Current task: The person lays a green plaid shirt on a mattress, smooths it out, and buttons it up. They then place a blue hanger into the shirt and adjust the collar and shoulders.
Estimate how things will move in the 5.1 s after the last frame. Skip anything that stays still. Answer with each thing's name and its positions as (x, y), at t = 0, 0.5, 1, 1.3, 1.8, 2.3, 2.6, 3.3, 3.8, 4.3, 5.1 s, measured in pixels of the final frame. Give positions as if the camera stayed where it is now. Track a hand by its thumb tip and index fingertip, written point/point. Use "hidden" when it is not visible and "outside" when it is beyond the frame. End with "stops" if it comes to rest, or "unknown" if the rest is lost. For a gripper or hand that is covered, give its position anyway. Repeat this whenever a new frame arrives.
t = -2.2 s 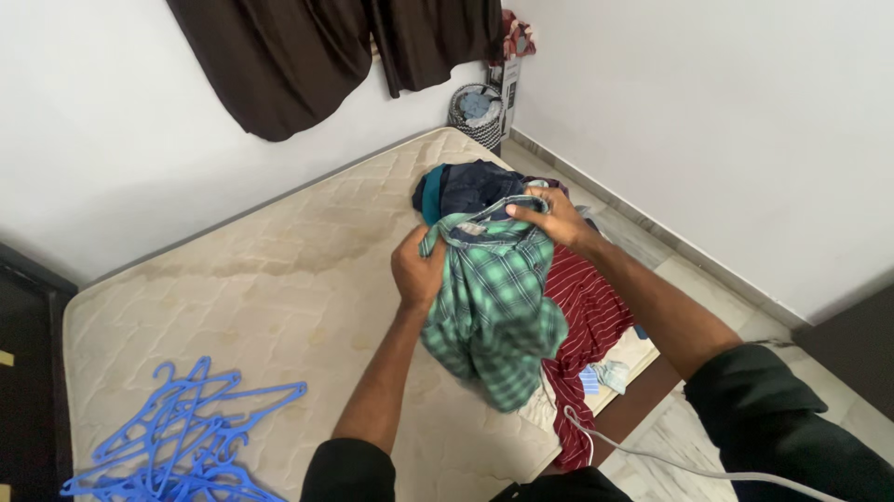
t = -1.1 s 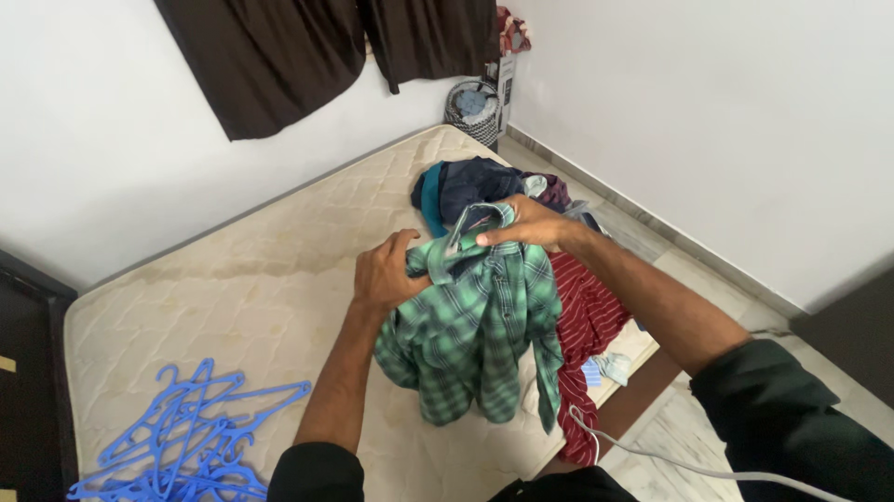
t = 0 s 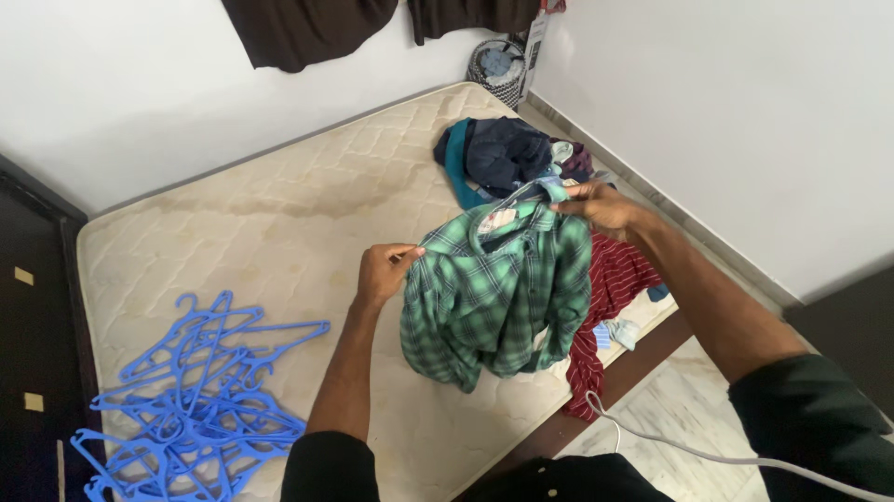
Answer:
green plaid shirt: (496, 290) (480, 260) (501, 224) (519, 222) (485, 224) (482, 201) (488, 214) (469, 246) (471, 253) (461, 260) (451, 282)
left hand: (422, 251)/(417, 249) (399, 219)/(401, 225) (429, 199)/(418, 188) (409, 194)/(413, 186) (391, 166)/(391, 167) (374, 153)/(377, 165) (373, 185)/(368, 186) (335, 196)/(330, 193) (333, 212)/(324, 213) (322, 244)/(315, 248) (296, 236)/(297, 244)
right hand: (554, 211)/(553, 212) (537, 182)/(532, 189) (545, 136)/(557, 128) (559, 145)/(547, 127) (560, 123)/(546, 126) (557, 108)/(560, 110) (568, 75)/(564, 86) (542, 145)/(548, 140) (524, 128)/(529, 135) (517, 140)/(525, 148) (524, 178)/(531, 190)

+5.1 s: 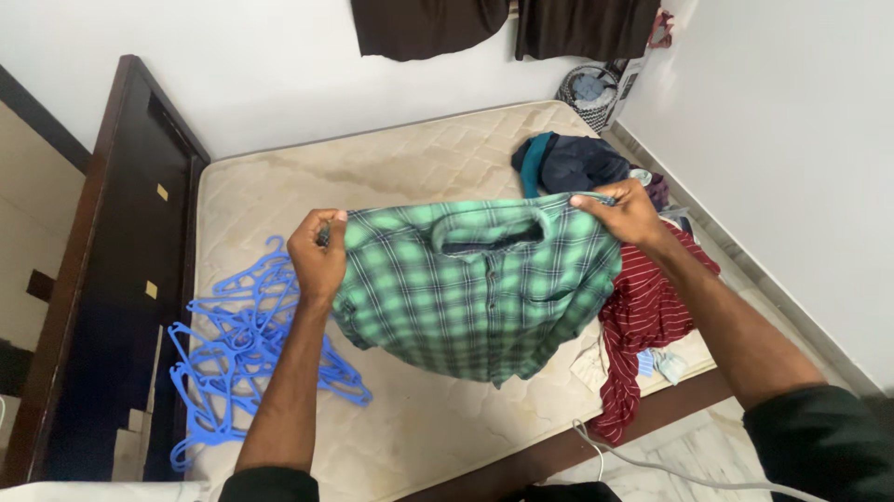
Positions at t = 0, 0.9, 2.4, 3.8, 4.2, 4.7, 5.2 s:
green plaid shirt: (475, 289) (465, 359) (429, 361) (429, 370) (430, 364) (435, 376) (434, 389)
left hand: (343, 214)/(342, 220) (344, 275)/(341, 274) (402, 445)/(382, 435) (401, 452)/(372, 445) (394, 443)/(386, 434) (380, 477)/(374, 480) outside/(387, 498)
right hand: (575, 202)/(581, 215) (546, 247)/(547, 243) (525, 412)/(527, 405) (506, 441)/(490, 410) (496, 416)/(522, 388) (525, 431)/(531, 446) (507, 458)/(513, 445)

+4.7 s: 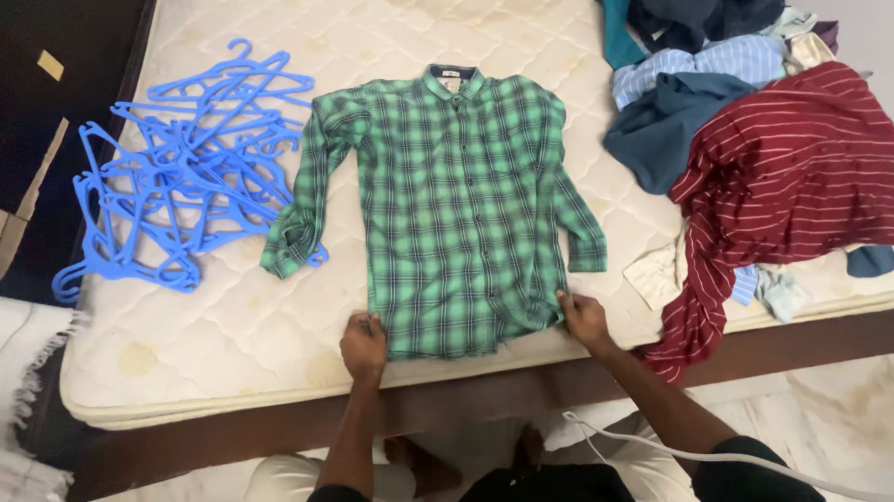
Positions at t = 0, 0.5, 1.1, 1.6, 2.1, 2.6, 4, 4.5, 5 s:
left hand: (374, 315)/(366, 318) (394, 359)/(378, 332) (364, 349)/(352, 347) (333, 350)/(330, 352) (342, 357)/(326, 336) (316, 349)/(312, 343) (307, 345)/(297, 338) (325, 361)/(307, 339) (316, 340)/(313, 336)
right hand: (559, 296)/(563, 315) (537, 314)/(548, 300) (592, 328)/(610, 312) (600, 323)/(608, 314) (587, 286)/(602, 267) (590, 245)/(589, 240) (585, 335)/(585, 328) (591, 335)/(603, 308) (594, 324)/(591, 317)

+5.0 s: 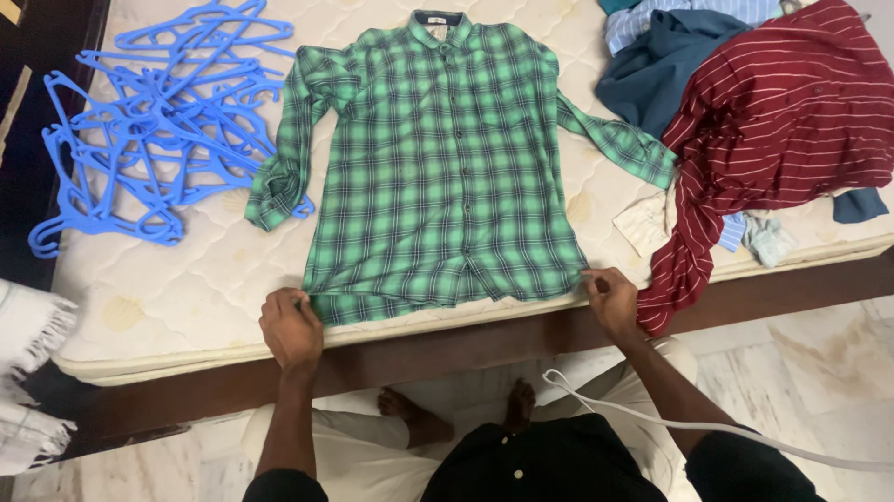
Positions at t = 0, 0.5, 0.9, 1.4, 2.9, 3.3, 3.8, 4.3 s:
left hand: (305, 300)/(301, 296) (304, 292)/(297, 284) (307, 304)/(301, 298) (299, 315)/(289, 317) (453, 299)/(448, 288) (480, 316)/(471, 308) (475, 268)/(472, 266) (476, 267)/(476, 271)
right hand: (584, 281)/(581, 273) (552, 262)/(566, 241) (568, 267)/(582, 266) (623, 281)/(633, 280) (480, 286)/(493, 270) (487, 293)/(494, 283) (477, 260)/(479, 257) (483, 269)/(484, 269)

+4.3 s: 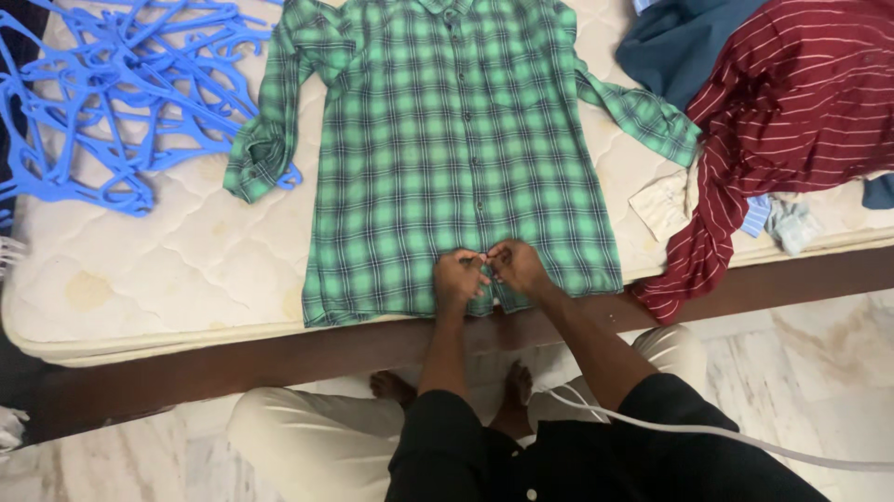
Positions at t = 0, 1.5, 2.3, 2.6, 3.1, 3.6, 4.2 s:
green plaid shirt: (454, 151) (457, 154) (460, 153) (461, 153) (458, 150) (459, 180) (458, 179)
left hand: (483, 255)/(483, 259) (485, 256)/(480, 258) (488, 267)/(483, 250) (422, 250)/(414, 250) (323, 283)/(291, 276) (317, 343)/(305, 346) (469, 244)/(463, 245)
right hand: (490, 257)/(491, 257) (492, 256)/(491, 258) (499, 251)/(495, 249) (522, 253)/(528, 234) (583, 234)/(621, 209) (616, 277)/(616, 282) (506, 234)/(502, 232)

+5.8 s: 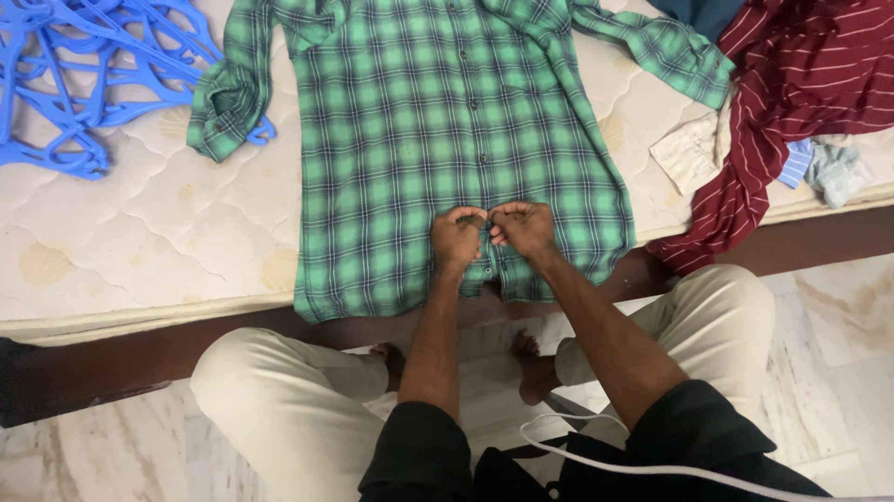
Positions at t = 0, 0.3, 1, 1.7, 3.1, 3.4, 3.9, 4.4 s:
green plaid shirt: (450, 142) (449, 142) (446, 137) (440, 114) (446, 133) (458, 127) (453, 124) (457, 118)
left hand: (483, 214)/(483, 214) (484, 214)/(484, 214) (480, 216)/(483, 209) (489, 217)/(484, 218) (502, 256)/(498, 251) (497, 275)/(490, 262) (311, 232)/(270, 227) (329, 243)/(307, 243)
right hand: (493, 213)/(492, 214) (494, 213)/(491, 214) (495, 222)/(491, 216) outside (502, 218)/(512, 209) (503, 245)/(515, 227) (598, 180)/(629, 172) (607, 211)/(617, 208)

